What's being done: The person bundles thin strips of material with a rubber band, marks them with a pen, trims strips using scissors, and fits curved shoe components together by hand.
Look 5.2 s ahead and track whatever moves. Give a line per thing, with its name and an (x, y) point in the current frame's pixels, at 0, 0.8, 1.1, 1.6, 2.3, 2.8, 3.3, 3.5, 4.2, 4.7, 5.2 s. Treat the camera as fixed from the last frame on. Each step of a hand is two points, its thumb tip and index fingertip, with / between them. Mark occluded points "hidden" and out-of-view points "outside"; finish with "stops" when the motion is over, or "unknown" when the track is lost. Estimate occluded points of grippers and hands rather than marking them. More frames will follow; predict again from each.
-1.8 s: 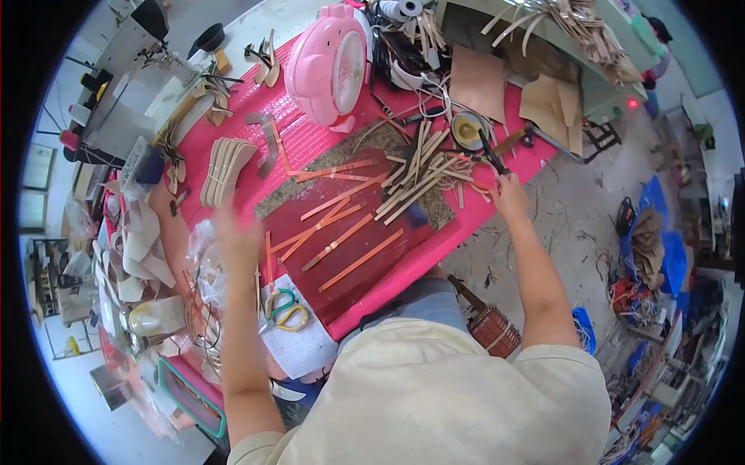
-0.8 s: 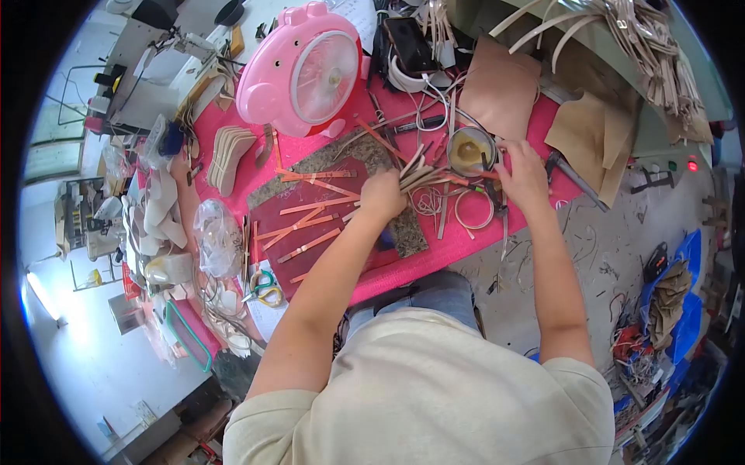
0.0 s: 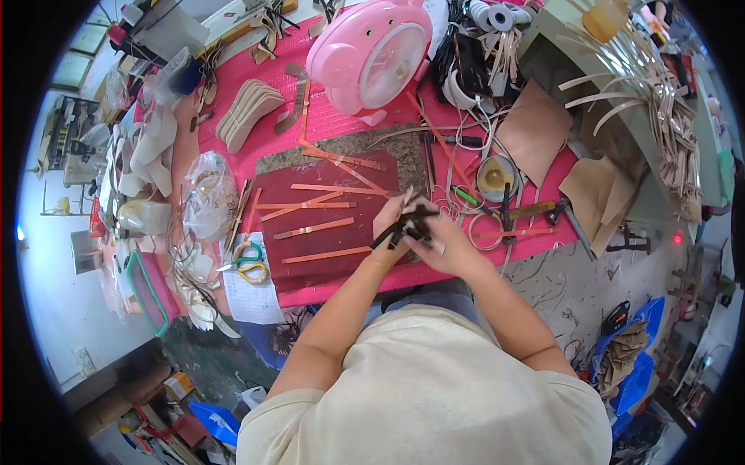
thick bundle of beige and black strips: (409, 221) (357, 264) (366, 259) (438, 247) (460, 264) (491, 269) (398, 310) (364, 322) (327, 311) (344, 305) (402, 279)
white rubber band: (459, 200) (447, 199) (492, 213) (483, 270) (504, 313) (520, 301) (401, 322) (357, 336) (294, 343) (319, 332) (405, 292)
thin roll of tape: (485, 231) (485, 231) (485, 231) (485, 231) (485, 231) (485, 231) (502, 266) (452, 276) (386, 299) (415, 291) (449, 253)
left hand: (415, 214)/(412, 197) (380, 292)/(388, 285) (395, 271)/(402, 269) (437, 297)/(432, 293) (473, 298)/(471, 281) (487, 296)/(482, 284) (385, 313)/(402, 326) (344, 331)/(346, 336) (292, 357)/(279, 323) (315, 340)/(313, 313) (406, 299)/(398, 271)
right hand: (418, 238)/(412, 213) (456, 195)/(455, 190) (493, 207)/(483, 184) (471, 326)/(467, 171) (517, 378)/(501, 317) (525, 316)/(520, 279) (487, 287)/(496, 281) (449, 302)/(445, 293) (292, 375)/(301, 366) (334, 338)/(334, 337) (420, 280)/(432, 273)

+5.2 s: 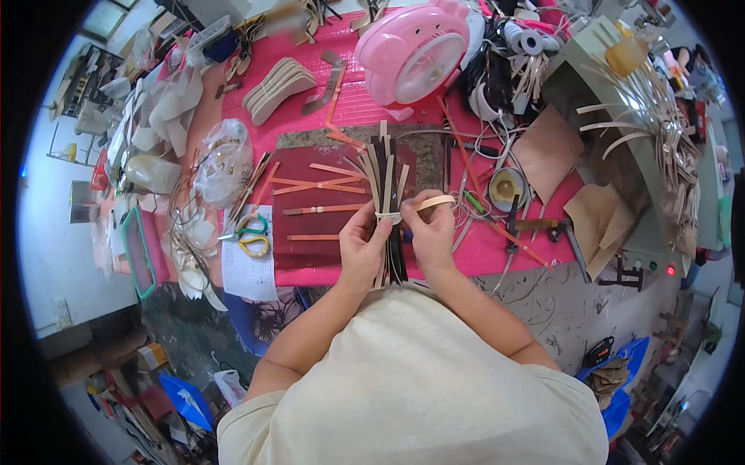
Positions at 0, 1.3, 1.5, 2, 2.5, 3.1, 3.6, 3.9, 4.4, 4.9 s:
thick bundle of beige and black strips: (388, 215) (330, 209) (329, 211) (334, 218) (333, 220) (338, 235) stops
white rubber band: (388, 215) (330, 208) (329, 209) (335, 216) (333, 217) (338, 234) stops
thin roll of tape: (435, 205) (459, 227) stops
green and black pen: (477, 205) (477, 205) (453, 195) (469, 176) (423, 218) (342, 267) (350, 261) (348, 259) (343, 255) (333, 255)
left hand: (387, 219)/(384, 196) (304, 212)/(314, 196) (310, 216)/(316, 202) (304, 222)/(317, 213) (282, 231)/(304, 222) (276, 260)/(294, 244) (284, 259)/(297, 239) (285, 256)/(298, 237) (283, 254)/(295, 232) (280, 257)/(290, 237)
right hand: (402, 206)/(414, 201) (448, 199)/(454, 191) (452, 197)/(450, 189) (466, 190)/(471, 180) (378, 211)/(382, 208) (301, 254)/(313, 254) (304, 251)/(314, 252) (303, 247)/(312, 251) (301, 244)/(311, 248) (295, 248)/(305, 251)

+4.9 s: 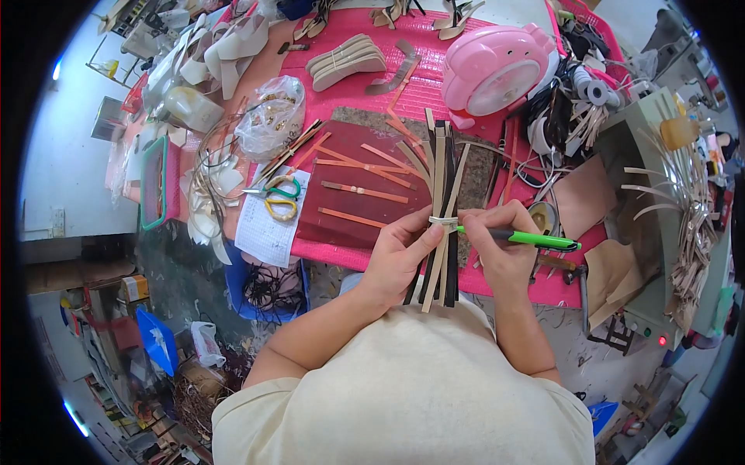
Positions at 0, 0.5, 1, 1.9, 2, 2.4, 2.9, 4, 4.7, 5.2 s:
thick bundle of beige and black strips: (443, 220) (438, 220) (246, 213) (173, 165) stops
thin bundle of beige and black strips: (291, 149) (291, 149) (291, 149) (291, 149) (296, 143) (295, 140) (272, 137) (309, 192) (330, 178) (406, 199)
white rubber band: (443, 220) (440, 217) (269, 206) (181, 164) stops
thin roll of tape: (499, 251) (499, 251) (499, 251) (499, 251) (499, 251) (499, 251) (499, 251) (499, 251) (499, 251) (471, 237)
green and black pen: (519, 237) (510, 231) (480, 237) (377, 287) (372, 284) (370, 295) (361, 284) (381, 192) stops
left hand: (441, 226)/(450, 209) (424, 227)/(438, 213) (206, 246)/(203, 225) (189, 147)/(188, 142) (210, 153)/(209, 148) (212, 141)/(217, 141) (176, 151)/(181, 149) (199, 201)/(199, 185) (297, 189)/(303, 189) (410, 225)/(407, 202)
right hand: (472, 220)/(484, 226) (462, 221)/(476, 224) (400, 225)/(402, 223) (313, 240)/(325, 239) (304, 237)/(317, 235) (305, 249)/(315, 246) (280, 239)/(291, 236) (214, 192)/(220, 184) (417, 234)/(427, 233) (466, 234)/(467, 235)

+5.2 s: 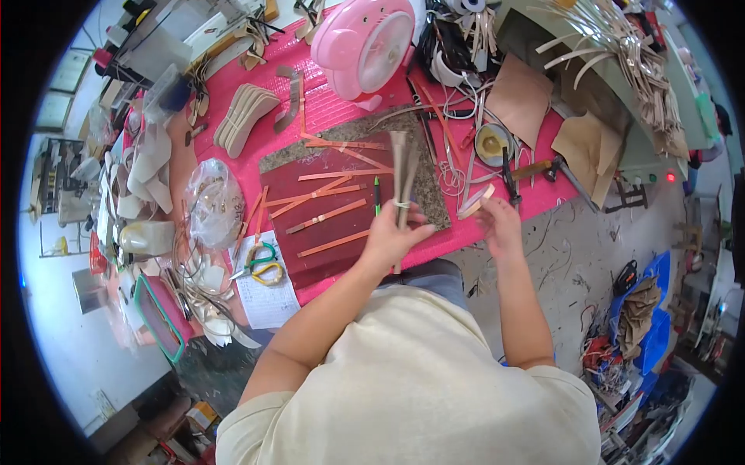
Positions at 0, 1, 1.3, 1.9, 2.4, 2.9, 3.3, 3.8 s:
thin bundle of beige and black strips: (402, 205) (361, 237) (351, 242) (327, 260) (372, 308) (243, 299) (217, 303) (211, 292)
thin roll of tape: (475, 202) (478, 237) (451, 229) (446, 244) (460, 242) (473, 201) stops
green and black pen: (377, 198) (377, 198) (377, 198) (377, 198) (377, 198) (377, 198) (377, 198) (383, 232)
left hand: (430, 226)/(415, 208) (393, 259)/(379, 244) (376, 274)/(360, 237) (314, 271)/(328, 255) (356, 318)/(377, 309) (243, 299)/(250, 293) (216, 307)/(224, 296) (208, 299)/(214, 283)
right hand: (478, 203)/(479, 205) (409, 239)/(412, 236) (365, 248)/(372, 248) (341, 266)/(344, 264) (394, 246)/(385, 254) (417, 225)/(429, 214) (267, 234)/(266, 225) (342, 237)/(333, 234)

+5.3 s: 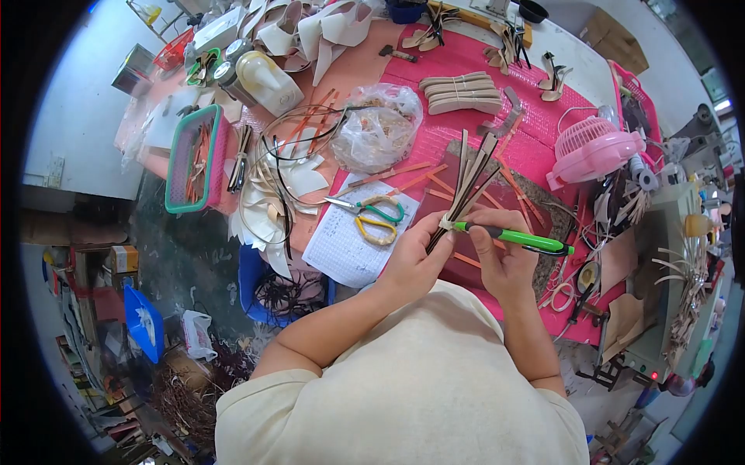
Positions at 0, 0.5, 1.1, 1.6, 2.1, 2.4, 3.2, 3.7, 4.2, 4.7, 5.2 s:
thin bundle of beige and black strips: (447, 222) (447, 223) (335, 199) (308, 212) (342, 200) (356, 197) (248, 158) (241, 146) hidden hidden hidden
green and black pen: (514, 237) (514, 235) (524, 218) (399, 180) (434, 163) (453, 154) (469, 195) (556, 323) (562, 309) stops
orange strip with buckle: hidden hidden hidden hidden hidden hidden hidden hidden hidden (513, 315) (531, 328)
orange strip: (419, 179) (419, 179) (419, 179) (425, 169) (422, 154) (410, 159) (399, 156) stops
left hand: (453, 236)/(461, 218) (454, 237)/(462, 220) (344, 208)/(343, 201) (302, 192)/(301, 189) (332, 174)/(331, 170) (345, 166)/(344, 162) (242, 163)/(236, 160) (271, 159)/(252, 141) (499, 302)/(523, 280) (541, 316)/(570, 306) unknown
right hand: (473, 231)/(480, 220) (473, 230)/(479, 221) (503, 196)/(498, 187) (397, 168)/(394, 160) (416, 149)/(414, 139) (425, 144)/(435, 135) (456, 188)/(460, 173) (555, 324)/(569, 315) (578, 328)/(590, 323) (501, 330)/(497, 332) unknown

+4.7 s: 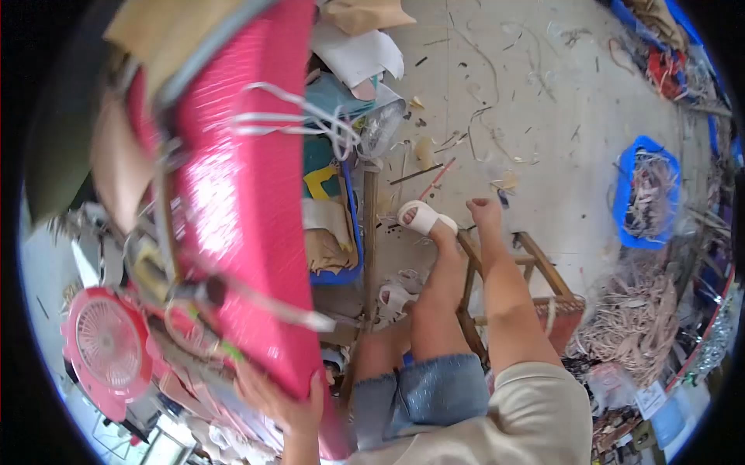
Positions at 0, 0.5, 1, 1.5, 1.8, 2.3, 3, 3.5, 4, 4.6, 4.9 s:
orange strip with buckle: (435, 181) (425, 202) (397, 255) (278, 459) outside (200, 397) hidden hidden hidden hidden hidden
orange strip with buckle: (202, 341) (202, 341) (202, 341) (202, 341) (202, 341) (202, 341) (202, 341) (202, 341) (202, 341) (190, 333) (181, 372)

